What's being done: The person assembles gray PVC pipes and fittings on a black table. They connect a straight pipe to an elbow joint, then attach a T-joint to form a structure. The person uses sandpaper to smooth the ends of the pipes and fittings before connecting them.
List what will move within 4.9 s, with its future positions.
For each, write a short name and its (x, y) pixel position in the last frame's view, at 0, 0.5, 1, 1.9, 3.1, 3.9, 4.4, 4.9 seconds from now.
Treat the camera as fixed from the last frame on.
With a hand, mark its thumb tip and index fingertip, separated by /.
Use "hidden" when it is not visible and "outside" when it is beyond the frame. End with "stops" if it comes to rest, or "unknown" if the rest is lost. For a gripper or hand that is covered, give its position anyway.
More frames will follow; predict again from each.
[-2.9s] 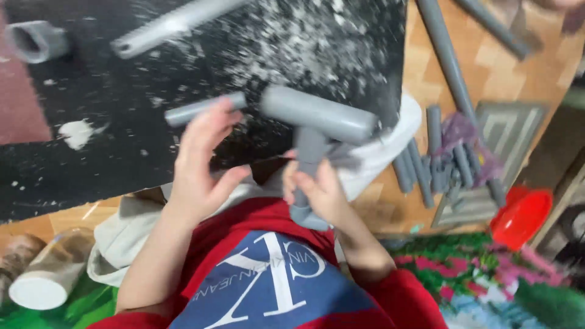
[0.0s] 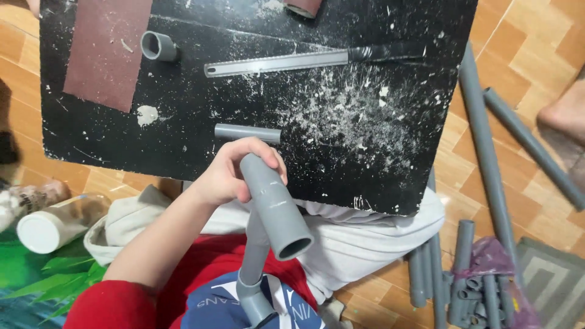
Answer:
gray PVC T-joint: (272, 208) (288, 216) (237, 226) (148, 229) (204, 191) (245, 230) (250, 208) (238, 115)
gray PVC pipe with elbow: (253, 270) (275, 276) (241, 277) (182, 268) hidden (318, 248) (324, 232) (315, 202)
left hand: (241, 204)/(273, 166) (246, 213)/(275, 171) (216, 221)/(245, 176) (182, 235)/(210, 186) (213, 224)/(198, 170) (160, 209)/(215, 148) (272, 225)/(250, 185) (255, 119)/(233, 115)

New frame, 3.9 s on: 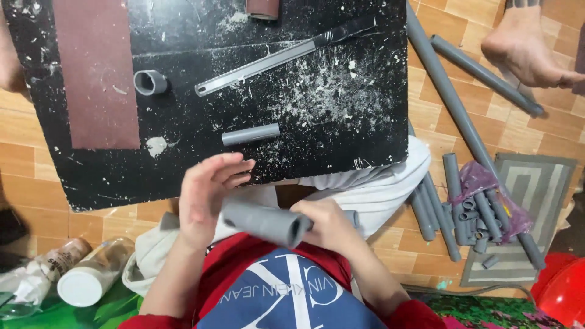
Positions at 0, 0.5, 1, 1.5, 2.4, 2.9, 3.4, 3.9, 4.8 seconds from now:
gray PVC T-joint: (267, 223) (268, 201) (234, 121) (223, 116) (233, 109) (263, 132) (263, 132) (263, 132) (254, 134)
gray PVC pipe with elbow: (334, 219) (334, 204) (319, 180) (372, 146) (326, 161) (271, 173) (211, 167) (219, 156) (414, 148)
left hand: (196, 223)/(222, 157) (292, 208)/(260, 181) (249, 121)/(225, 124) (231, 124)/(210, 110) (239, 122)/(213, 82) (294, 196)/(271, 150) (170, 172)/(174, 135) (232, 167)/(199, 152) (261, 160)/(245, 127)
right hand: (289, 225)/(295, 210) (296, 206)/(299, 195) (302, 178)/(309, 171) (344, 122)/(364, 128) (348, 105)/(322, 115) (306, 131)/(273, 145) (331, 162)/(338, 152) (315, 156)/(320, 143) (344, 120)/(353, 122)

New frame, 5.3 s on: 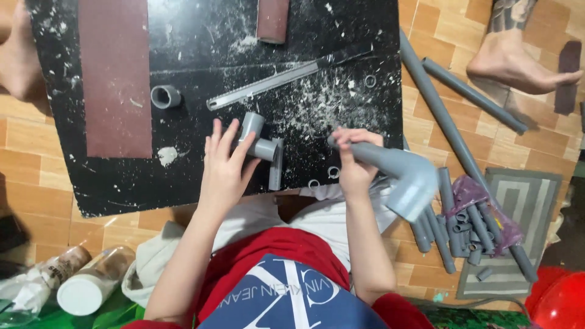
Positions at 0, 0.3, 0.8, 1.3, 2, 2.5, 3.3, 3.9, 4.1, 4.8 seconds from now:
gray PVC T-joint: (253, 142) (245, 138) (245, 138) (245, 138) (249, 130) (265, 133) (274, 141) (271, 136) (270, 132) (238, 123)
gray PVC pipe with elbow: (386, 161) (408, 168) (372, 188) (308, 179) (305, 179) (316, 156) (349, 139) (341, 145) (342, 151) (324, 153)
thin gray PVC ring: (314, 185) (314, 185) (314, 164) hidden hidden (314, 136) stops
left hand: (257, 161)/(255, 137) (290, 220)/(296, 213) (318, 200)/(311, 162) (296, 206)/(299, 182) (280, 159)/(275, 135) (283, 170)/(283, 160) (281, 174)/(277, 174) (282, 164)/(276, 166) (275, 161)/(269, 158) (252, 145)/(239, 85)
right hand: (341, 142)/(352, 142) (373, 170)/(382, 163) (369, 206)/(375, 198) (303, 200)/(307, 198) (306, 192)/(293, 193) (315, 176)/(304, 173) (311, 146)/(322, 132) (295, 153)/(307, 130) (355, 173)/(390, 127) (414, 168)/(385, 146)

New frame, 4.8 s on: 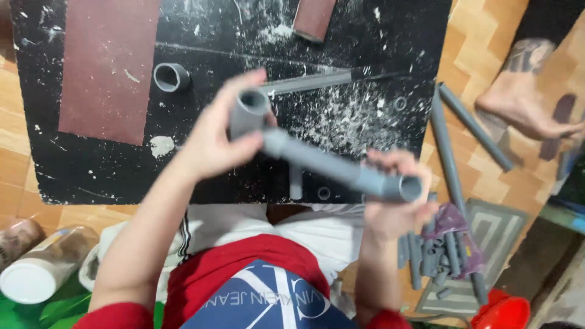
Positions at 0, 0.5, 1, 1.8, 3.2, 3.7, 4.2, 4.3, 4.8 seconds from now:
gray PVC T-joint: (253, 119) (230, 14) (263, 22) (483, 67) outside outside outside outside outside
gray PVC pipe with elbow: (343, 171) (348, 55) (363, 48) (408, 46) (421, 38) (409, 42) (372, 62) (360, 58) (350, 75)
flat red-brown sandpaper sheet: (108, 64) (108, 64) (108, 64) outside outside outside outside outside outside
left hand: (260, 145)/(262, 74) (234, 10)/outside (250, 52)/outside (113, 94)/(56, 56) (278, 29)/outside (290, 23)/outside (303, 38)/outside (305, 39)/outside (305, 37)/outside
right hand: (435, 205)/(403, 173) (406, 48)/(414, 27) (433, 32)/(415, 25) (394, 53)/(400, 37) (415, 43)/(419, 1) (415, 43)/outside (378, 56)/(355, 28) (366, 55)/(347, 36) (347, 86)/(362, 43)

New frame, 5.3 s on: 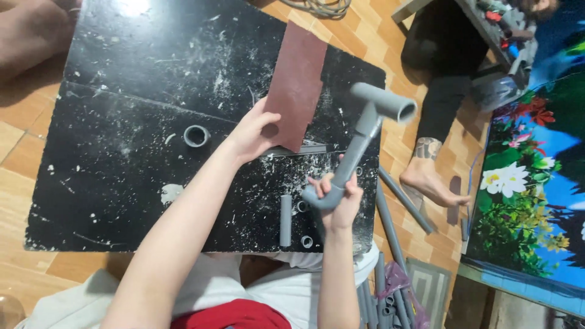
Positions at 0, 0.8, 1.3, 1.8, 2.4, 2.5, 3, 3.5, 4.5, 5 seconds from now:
gray PVC T-joint: (379, 103) (328, 58) (319, 63) (395, 78) (395, 86) (393, 88) (383, 88) (380, 89) hidden hidden
gray PVC pipe with elbow: (345, 172) (326, 136) (320, 126) (354, 136) (361, 136) (359, 137) (354, 133) stops
flat red-brown sandpaper sheet: (294, 87) (296, 88) (294, 92) (298, 96) (293, 102) (292, 104) (296, 109) (293, 107) (298, 111) (298, 111)
small gray PVC elbow fitting: (197, 136) (197, 136) (197, 136) (197, 136) (197, 136) (197, 136) (197, 136) (197, 136) (226, 143) (217, 150)
left hand: (283, 115)/(282, 92) (280, 122)/(284, 94) (278, 124)/(281, 94) (275, 125)/(286, 102) (269, 127)/(278, 96) (268, 126)/(279, 96) (271, 129)/(284, 98) (268, 132)/(275, 99) (224, 156)/(227, 137) (290, 220)/(300, 197)
right hand: (352, 180)/(347, 160) (333, 145)/(321, 121) (330, 132)/(324, 115) (361, 138)/(348, 116) (376, 136)/(360, 113) (372, 136)/(356, 114) (367, 132)/(351, 110) (363, 130)/(350, 109) (371, 127)/(352, 107) (356, 135)/(353, 115)

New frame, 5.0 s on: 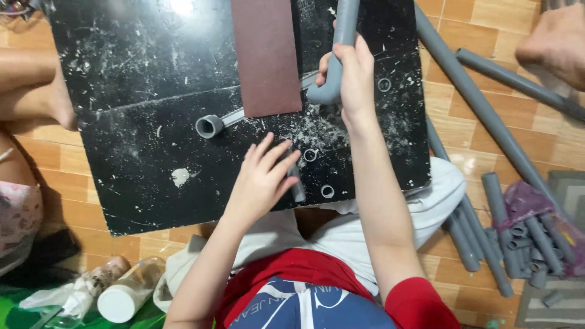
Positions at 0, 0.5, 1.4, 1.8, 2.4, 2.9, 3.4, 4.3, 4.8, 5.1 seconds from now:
gray PVC T-joint: hidden (221, 103) (252, 126) (269, 135) (261, 145) (248, 138) (252, 132) (258, 132) stops
gray PVC pipe with elbow: (340, 50) (267, 184) (253, 196) (255, 201) (237, 213) (231, 208) (241, 204) (258, 206) stops
thin gray PVC ring: (384, 85) (384, 85) (384, 85) (366, 103) (301, 146) stops
thin gray PVC ring: (327, 191) (327, 191) (327, 191) (327, 191) (327, 191) (323, 169) (308, 158) (298, 150) stops
left hand: (295, 179)/(295, 153) (284, 229)/(270, 186) (243, 232)/(253, 194) (246, 222)/(254, 198) (233, 224)/(245, 209) (232, 220)/(231, 201) (238, 210)/(235, 193) (241, 250)/(241, 261) (253, 251)/(247, 264) (254, 254)/(247, 269)
right hand: (340, 51)/(334, 24) (276, 198)/(279, 167) (369, 131)/(373, 118) (366, 110)/(372, 99) (326, 160)/(324, 144) (318, 181)/(318, 168) (308, 172)/(307, 153) (304, 162)/(302, 156) stops

